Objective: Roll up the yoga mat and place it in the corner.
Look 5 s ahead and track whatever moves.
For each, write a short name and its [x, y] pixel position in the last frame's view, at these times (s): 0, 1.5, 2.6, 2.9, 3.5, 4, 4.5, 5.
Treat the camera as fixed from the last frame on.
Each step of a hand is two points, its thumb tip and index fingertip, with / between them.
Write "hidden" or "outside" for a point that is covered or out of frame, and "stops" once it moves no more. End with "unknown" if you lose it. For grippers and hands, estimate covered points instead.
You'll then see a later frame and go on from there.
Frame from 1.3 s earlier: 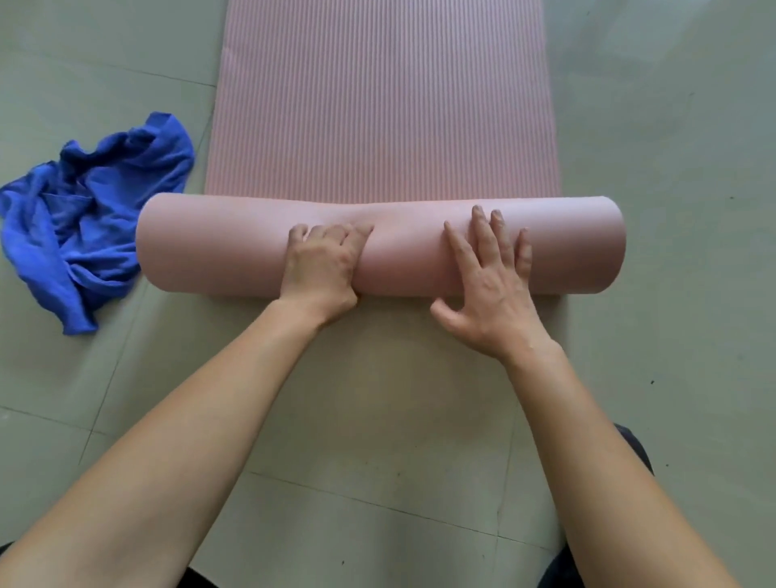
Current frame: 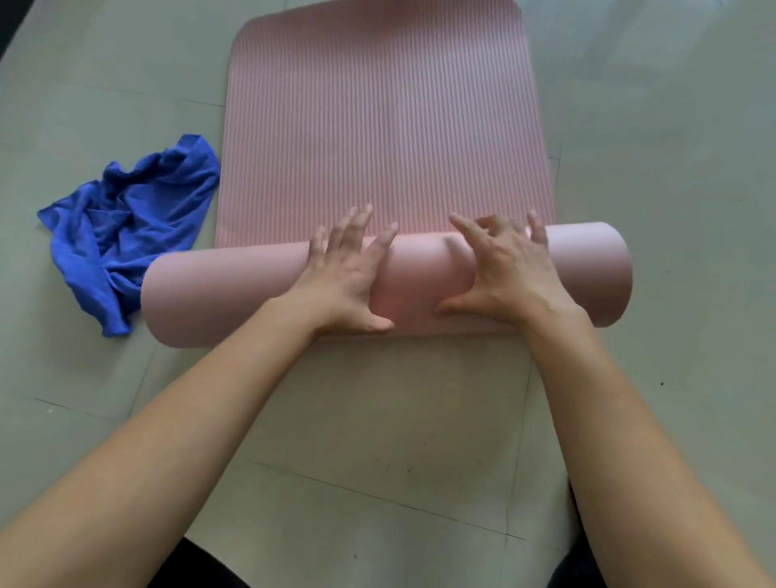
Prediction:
pink yoga mat: [388, 261] [398, 267] [392, 232] [395, 240] [380, 223] [379, 205] outside outside
left hand: [390, 327]/[390, 222] [390, 313]/[400, 241] [394, 196]/[374, 195] [381, 306]/[386, 214] [416, 268]/[386, 178] [396, 255]/[379, 157] [395, 151]/outside unknown
right hand: [434, 306]/[458, 211] [438, 274]/[466, 230] [470, 285]/[474, 200] [462, 284]/[467, 208] [463, 201]/[488, 171] [498, 157]/[489, 182] outside unknown

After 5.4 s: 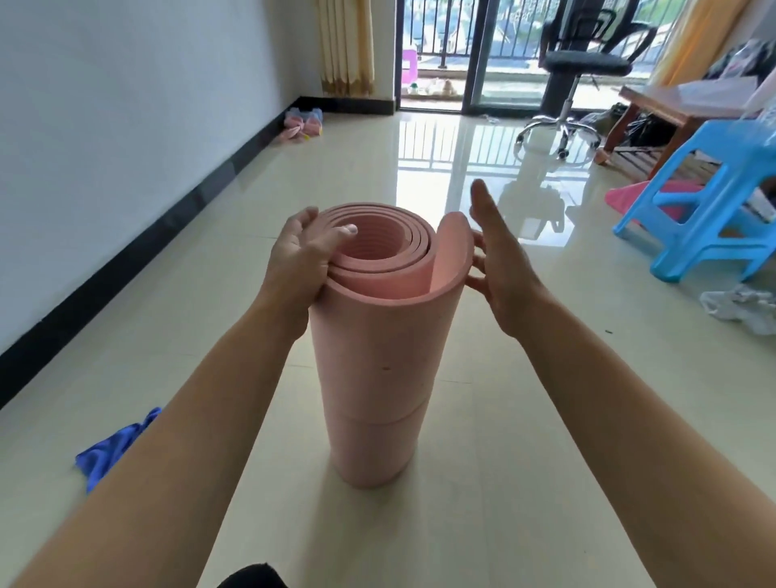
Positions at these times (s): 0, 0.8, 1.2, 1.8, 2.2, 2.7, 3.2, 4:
pink yoga mat: [381, 346] [370, 349] [401, 193] outside outside outside outside outside
left hand: [356, 230]/[327, 211] [323, 279]/[328, 257] outside outside outside outside outside outside
right hand: [472, 189]/[451, 205] [420, 260]/[404, 222] outside outside outside outside outside outside

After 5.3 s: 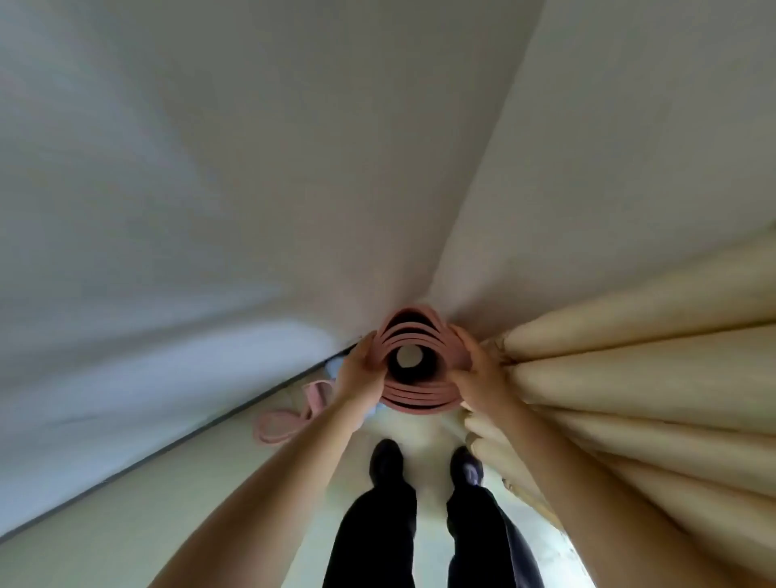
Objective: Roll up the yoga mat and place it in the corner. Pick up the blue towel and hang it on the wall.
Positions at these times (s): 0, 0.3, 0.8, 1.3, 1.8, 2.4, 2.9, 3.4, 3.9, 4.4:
pink yoga mat: [416, 360] [417, 346] [410, 320] [406, 334] stops
left hand: [382, 357]/[394, 342] [391, 339]/[391, 324] [386, 319]/[380, 312] [161, 320]/[67, 251] unknown
right hand: [457, 381]/[445, 327] [447, 352]/[441, 316] [450, 313]/[447, 301] [355, 190]/[356, 105] unknown

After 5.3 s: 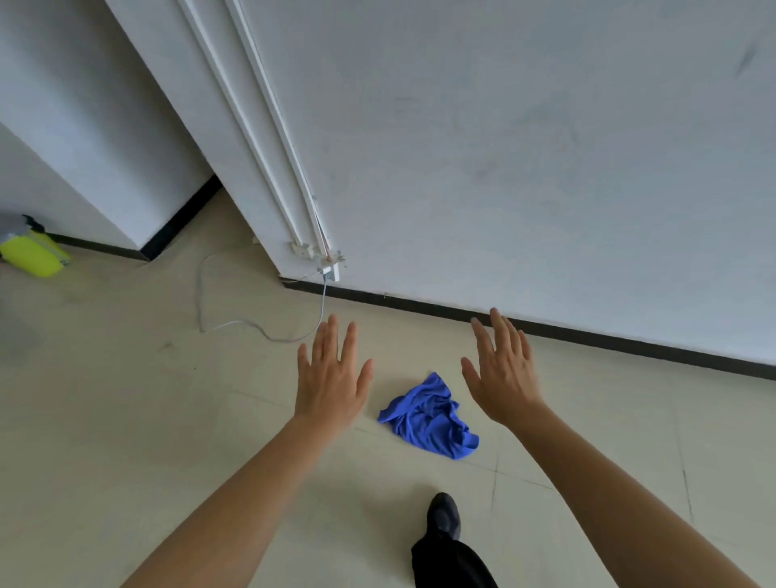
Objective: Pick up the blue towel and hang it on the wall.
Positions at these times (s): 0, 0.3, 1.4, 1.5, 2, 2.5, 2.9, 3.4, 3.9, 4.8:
blue towel: [428, 419] [428, 419] [428, 406] [429, 401] [453, 294] [480, 246] [670, 354] outside outside hidden
left hand: [367, 361]/[348, 334] [372, 326]/[363, 302] [396, 410]/[401, 408] [395, 393]/[401, 391] [427, 261]/[420, 269] [502, 117]/[494, 126] outside unknown
right hand: [465, 363]/[479, 325] [447, 338]/[455, 314] [416, 420]/[419, 416] [420, 407]/[426, 409] [479, 296]/[488, 301] [544, 272]/[545, 274] outside outside outside unknown

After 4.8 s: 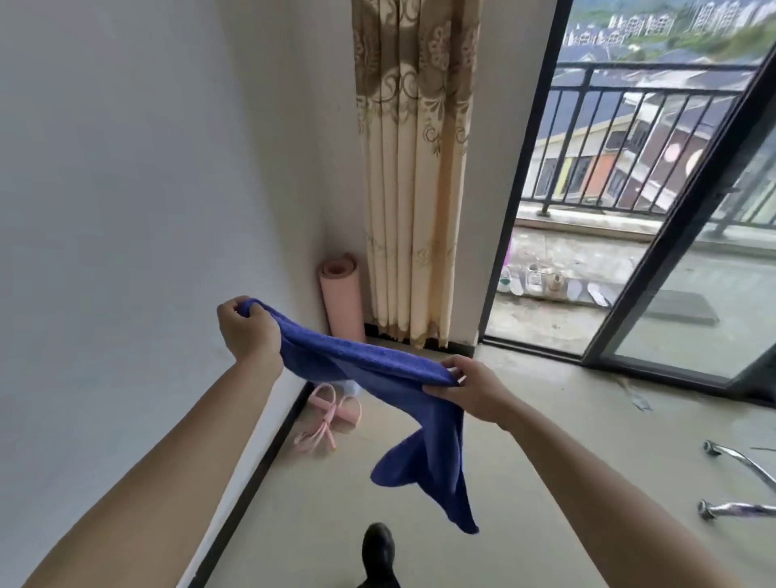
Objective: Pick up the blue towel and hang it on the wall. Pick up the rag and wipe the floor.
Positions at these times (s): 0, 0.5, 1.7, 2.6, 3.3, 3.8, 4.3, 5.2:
blue towel: [394, 388] [386, 247] [277, 65] [278, 71] [287, 80] hidden hidden hidden
left hand: [249, 314]/[249, 300] [347, 225]/[340, 210] outside outside [288, 172]/[263, 164] [348, 236]/[329, 235] outside unknown
right hand: [426, 388]/[431, 375] [395, 189]/[388, 201] outside [280, 26]/[270, 9] [295, 165]/[282, 150] [282, 214]/[246, 188] [384, 565]/outside unknown

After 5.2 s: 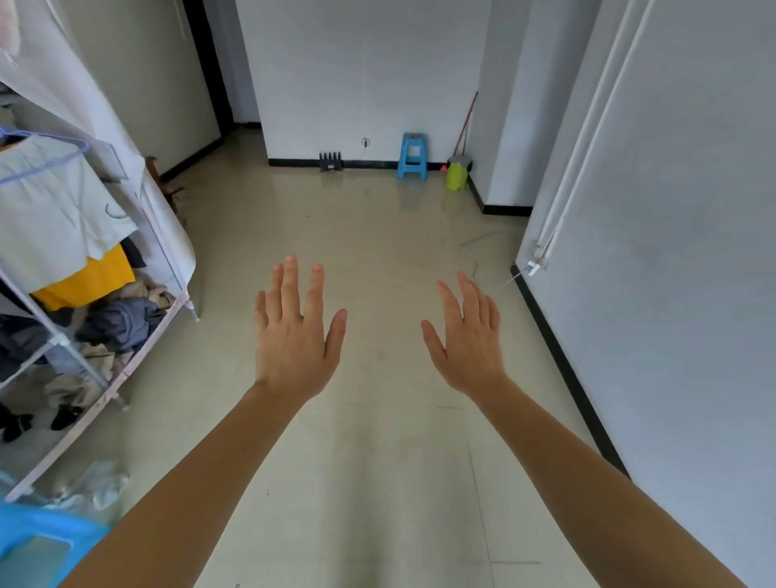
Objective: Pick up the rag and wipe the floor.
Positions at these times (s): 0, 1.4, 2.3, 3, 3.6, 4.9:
left hand: [338, 311]/[312, 273] [363, 106]/[359, 96] [382, 85]/[379, 78] [400, 79]/[398, 76] [401, 85]/[399, 83] [405, 138]/[407, 138]
right hand: [428, 323]/[444, 289] [391, 122]/[397, 113] [401, 93]/[406, 85] [414, 90]/[419, 85] [414, 92]/[418, 86] [416, 138]/[416, 139]

